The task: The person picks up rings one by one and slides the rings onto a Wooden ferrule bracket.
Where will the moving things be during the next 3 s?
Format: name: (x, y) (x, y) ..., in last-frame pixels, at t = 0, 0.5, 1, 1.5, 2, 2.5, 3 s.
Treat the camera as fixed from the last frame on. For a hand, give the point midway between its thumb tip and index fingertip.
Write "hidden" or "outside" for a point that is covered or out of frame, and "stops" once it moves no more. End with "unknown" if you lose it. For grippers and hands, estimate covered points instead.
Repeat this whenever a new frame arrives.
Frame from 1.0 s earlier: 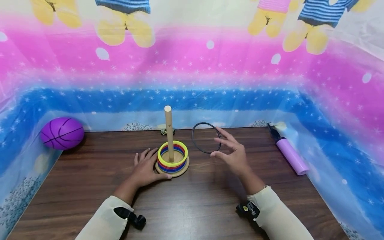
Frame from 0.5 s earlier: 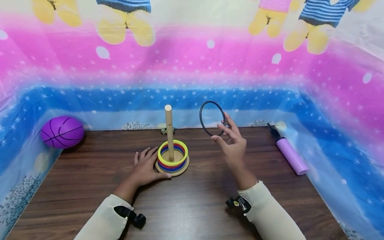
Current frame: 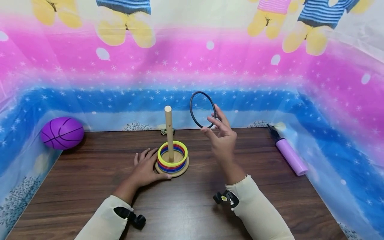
thin black ring: (203, 110) (186, 110) (175, 118) (173, 134) (173, 146) (172, 150) (172, 154)
right hand: (201, 121) (187, 120) (178, 126) (176, 140) (176, 150) (176, 153) (176, 155)

